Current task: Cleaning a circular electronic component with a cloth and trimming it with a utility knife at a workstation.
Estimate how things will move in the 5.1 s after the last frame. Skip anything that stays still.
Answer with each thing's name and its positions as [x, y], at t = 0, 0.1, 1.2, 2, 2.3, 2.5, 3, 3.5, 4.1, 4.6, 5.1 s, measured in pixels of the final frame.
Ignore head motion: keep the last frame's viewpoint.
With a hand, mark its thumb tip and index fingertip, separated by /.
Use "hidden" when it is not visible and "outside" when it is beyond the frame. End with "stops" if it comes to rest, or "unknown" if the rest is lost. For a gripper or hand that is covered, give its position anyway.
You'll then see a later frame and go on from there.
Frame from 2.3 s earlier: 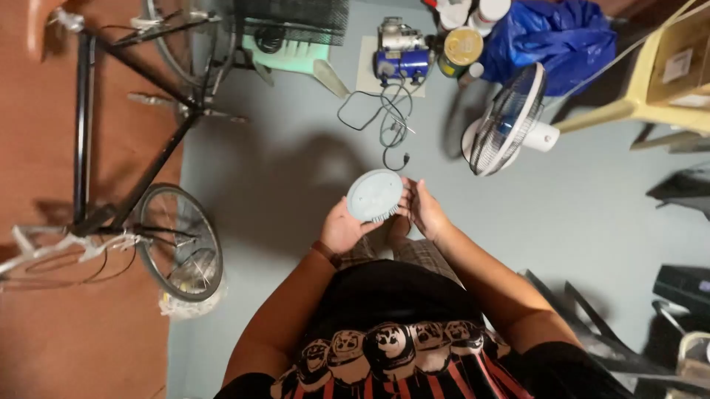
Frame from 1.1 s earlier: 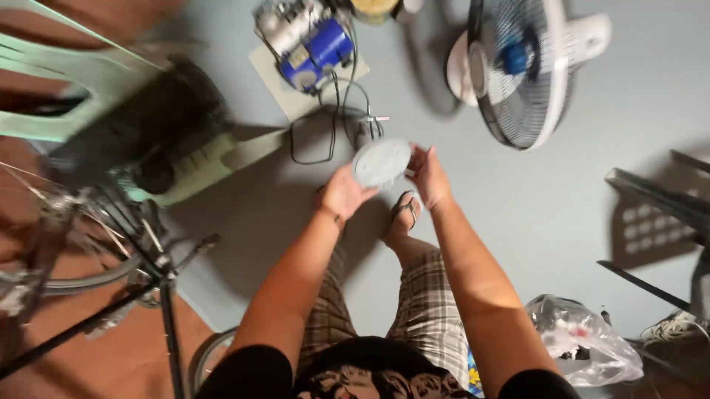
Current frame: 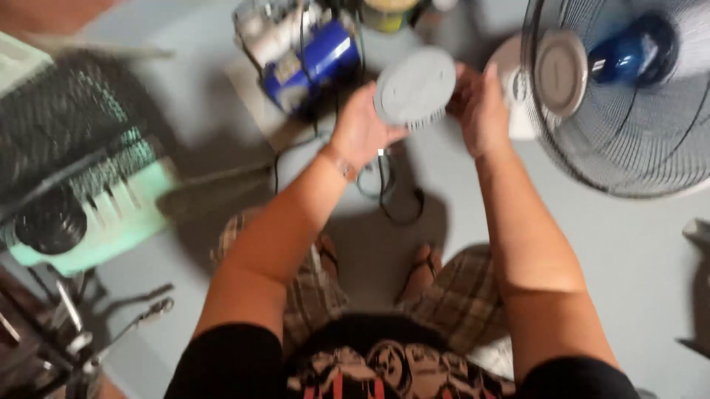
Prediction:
gray round base with raised lettering: [415, 86] [414, 89] [422, 101] [424, 104] [424, 107] [419, 105] [412, 107] [411, 107] [410, 106] [415, 109] [427, 100]
left hand: [378, 77]/[405, 82] [373, 80]/[400, 84] [380, 88]/[410, 88] [384, 88]/[414, 90] [385, 87]/[414, 86] [378, 86]/[403, 81] [370, 82]/[403, 89] [369, 81]/[388, 107] [368, 84]/[385, 109] [371, 85]/[386, 106] [381, 85]/[405, 79]
right hand: [493, 67]/[449, 63] [494, 68]/[450, 65] [510, 90]/[463, 90] [511, 92]/[467, 96] [509, 93]/[463, 100] [501, 94]/[454, 103] [495, 95]/[449, 111] [493, 96]/[448, 115] [491, 95]/[448, 115] [489, 94]/[449, 112] [505, 92]/[463, 89]

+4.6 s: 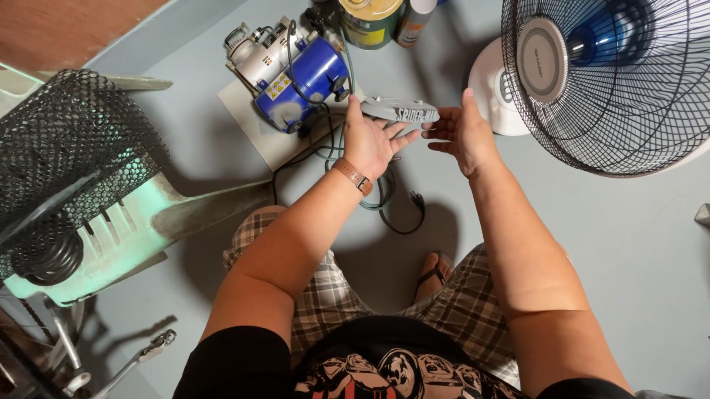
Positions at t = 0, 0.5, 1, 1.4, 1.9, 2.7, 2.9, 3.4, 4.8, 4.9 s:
gray round base with raised lettering: [399, 110] [411, 102] [417, 110] [414, 106] [417, 103] [423, 112] [425, 113] [432, 121] [413, 93] [406, 93]
left hand: [353, 86]/[371, 111] [365, 89]/[388, 83] [380, 101]/[390, 100] [369, 90]/[389, 90] [379, 90]/[395, 87] [393, 91]/[426, 105] [396, 94]/[429, 109] [415, 101]/[437, 115] [396, 88]/[411, 81] [380, 78]/[405, 76]
right hand: [471, 90]/[434, 113] [486, 87]/[446, 89] [486, 85]/[454, 95] [486, 83]/[451, 93] [493, 82]/[451, 90] [497, 80]/[453, 86] [500, 76]/[454, 83] [494, 80]/[446, 87] [476, 91]/[475, 93] [478, 90]/[476, 93]

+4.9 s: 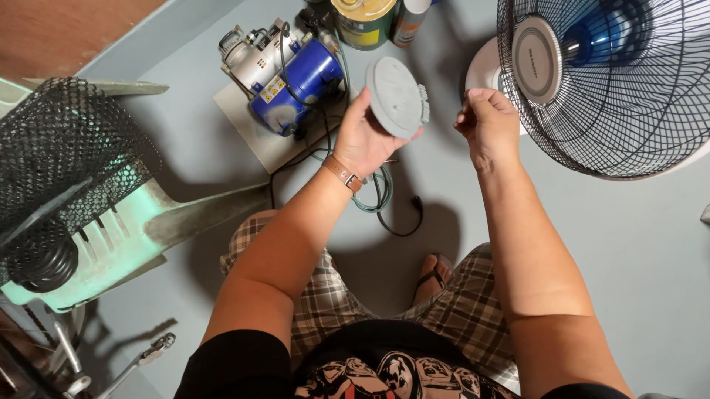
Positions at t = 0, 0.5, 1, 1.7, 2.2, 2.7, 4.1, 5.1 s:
gray round base with raised lettering: [396, 98] [397, 97] [427, 137] [424, 130] [431, 122] [438, 112] [378, 118] [363, 118]
left hand: [369, 84]/[395, 80] [356, 75]/[400, 81] [388, 105]/[450, 118] [381, 111]/[407, 120] [383, 118]/[401, 111] [392, 122]/[406, 111] [358, 130]/[361, 124] [346, 131]/[348, 126]
right hand: [471, 93]/[469, 96] [464, 93]/[458, 96] [505, 91]/[446, 83] [492, 88]/[443, 100] [497, 92]/[447, 98] [501, 79]/[456, 79] [399, 227]/[384, 220] [384, 235]/[374, 222]

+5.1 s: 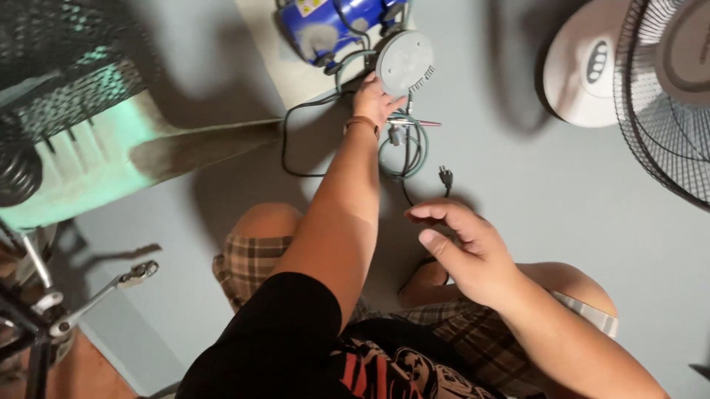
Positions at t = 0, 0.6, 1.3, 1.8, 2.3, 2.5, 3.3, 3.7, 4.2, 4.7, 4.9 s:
gray round base with raised lettering: [405, 64] [444, 71] [439, 65] stops
left hand: [382, 76]/[385, 70] [414, 85]/[415, 80] [416, 89]/[416, 82] [423, 94]/[425, 94] [320, 18]/[324, 26] [268, 32]/[273, 48] [296, 41]/[274, 16] [300, 41]/[279, 23] [298, 41]/[275, 18] [292, 40]/[264, 11] [293, 39]/[264, 11]
right hand: [425, 234]/[415, 213] [430, 223]/[424, 203] [432, 214]/[422, 199] [429, 211]/[424, 190] [487, 138]/[476, 145] [470, 160]/[473, 178] [461, 141]/[459, 135] [460, 133]/[455, 128] [464, 135]/[461, 128] stops

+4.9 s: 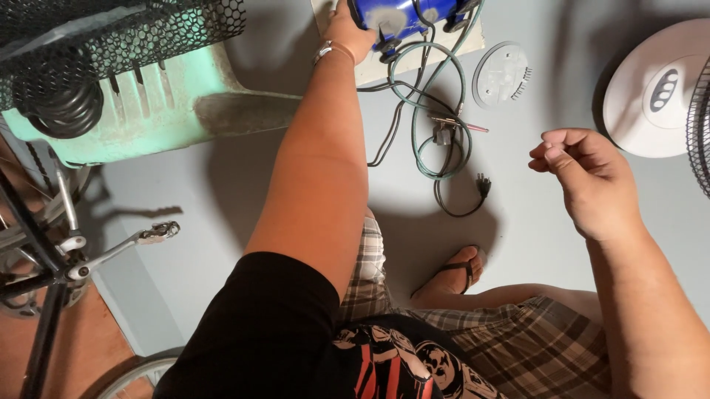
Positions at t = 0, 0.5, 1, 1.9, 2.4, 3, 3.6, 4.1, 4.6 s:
blue and silver air compressor: [410, 17] [410, 17] [410, 17] [410, 17] outside [377, 15] [373, 23] [383, 21] [384, 23]
left hand: [372, 30]/outside [372, 30]/[341, 1] [376, 30]/[339, 1] [398, 25]/[380, 36] [395, 22]/[398, 26] [347, 24]/[333, 20] [314, 21]/[308, 18] [409, 34]/[390, 20] [400, 43]/[387, 38]
right hand: [551, 150]/[548, 143] [552, 152]/[548, 144] [551, 151]/[548, 146] [554, 149]/[549, 143] [563, 149]/[558, 144] [567, 153]/[562, 145] [555, 153]/[551, 145] stops

